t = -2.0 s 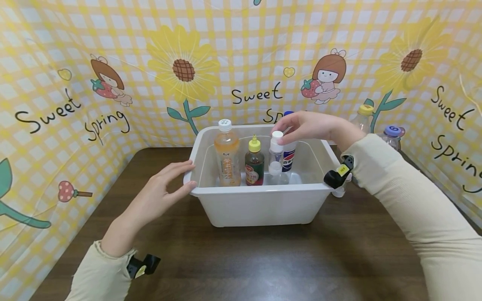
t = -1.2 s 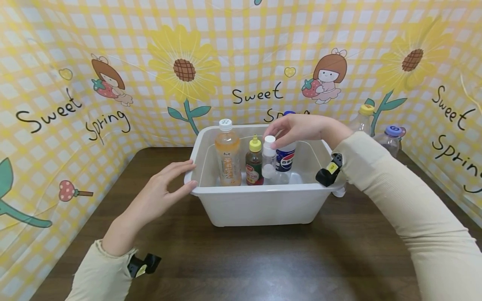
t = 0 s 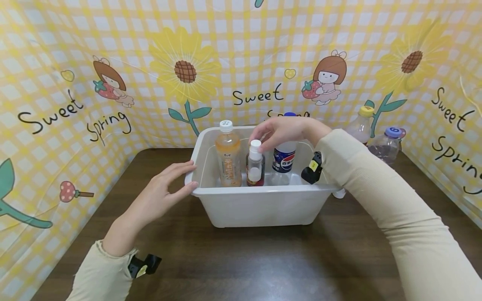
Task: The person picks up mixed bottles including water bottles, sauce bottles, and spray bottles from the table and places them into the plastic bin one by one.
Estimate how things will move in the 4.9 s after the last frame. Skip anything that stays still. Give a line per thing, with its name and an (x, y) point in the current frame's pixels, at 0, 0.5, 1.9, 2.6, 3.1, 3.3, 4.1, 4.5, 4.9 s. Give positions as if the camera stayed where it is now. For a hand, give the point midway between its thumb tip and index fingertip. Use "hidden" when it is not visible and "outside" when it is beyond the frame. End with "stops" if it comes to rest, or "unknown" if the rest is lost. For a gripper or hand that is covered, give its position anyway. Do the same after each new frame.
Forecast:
small clear bottle with white cap: (255, 162) (250, 166) (235, 179) (232, 182) stops
right hand: (247, 149) (242, 154) (227, 174) (224, 179) (224, 180) (223, 181) (223, 180) (225, 171) (233, 152)

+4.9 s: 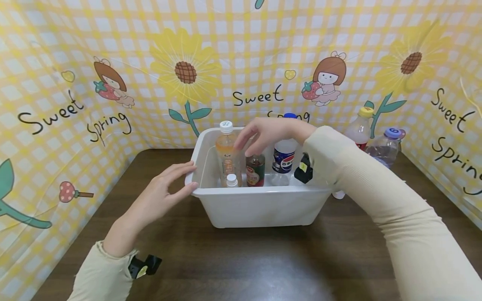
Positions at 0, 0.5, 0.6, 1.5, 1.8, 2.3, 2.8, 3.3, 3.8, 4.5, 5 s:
small clear bottle with white cap: (340, 195) (340, 195) (340, 195) (340, 195) (340, 195) (340, 195) (340, 195) (340, 195) (340, 195) (340, 195) (345, 179)
right hand: (233, 152) (250, 138) (252, 137) (288, 130) (298, 130) (314, 137) (331, 142) (340, 146) (343, 154) (343, 161) (339, 166)

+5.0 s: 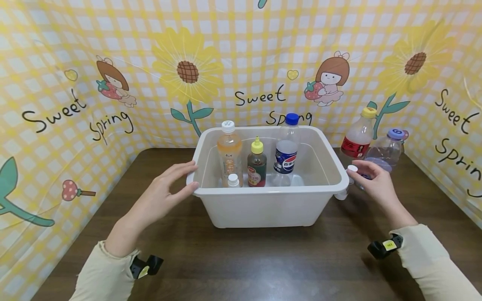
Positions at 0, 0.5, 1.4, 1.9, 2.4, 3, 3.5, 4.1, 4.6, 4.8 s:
small clear bottle with white cap: (348, 182) (349, 182) (348, 180) (350, 179) (351, 176) (353, 172) (355, 169) stops
right hand: (341, 167) (341, 170) (341, 167) (343, 166) (345, 163) (346, 159) (348, 155) stops

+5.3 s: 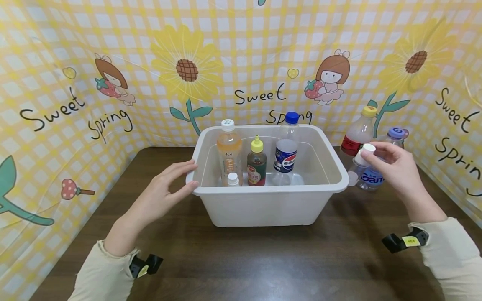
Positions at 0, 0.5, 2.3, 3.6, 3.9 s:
small clear bottle with white cap: (359, 165) (364, 156) (360, 133) (330, 127) (323, 128)
right hand: (354, 150) (360, 141) (357, 114) (323, 107) (314, 107)

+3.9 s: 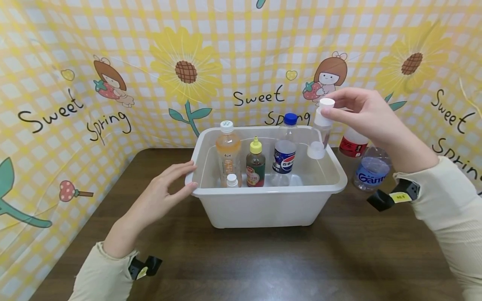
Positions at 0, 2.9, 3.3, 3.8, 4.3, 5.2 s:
small clear bottle with white cap: (321, 129) (281, 149) (279, 154) (273, 159) (269, 161) (262, 162)
right hand: (312, 108) (274, 135) (270, 141) (266, 146) (261, 149) (254, 150)

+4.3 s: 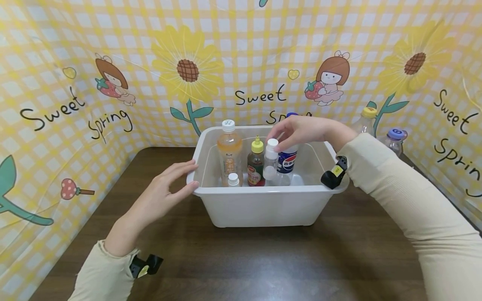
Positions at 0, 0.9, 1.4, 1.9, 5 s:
small clear bottle with white cap: (270, 161) (264, 162) (259, 164) (254, 171) (249, 181)
right hand: (263, 148) (256, 149) (252, 151) (247, 160) (241, 178)

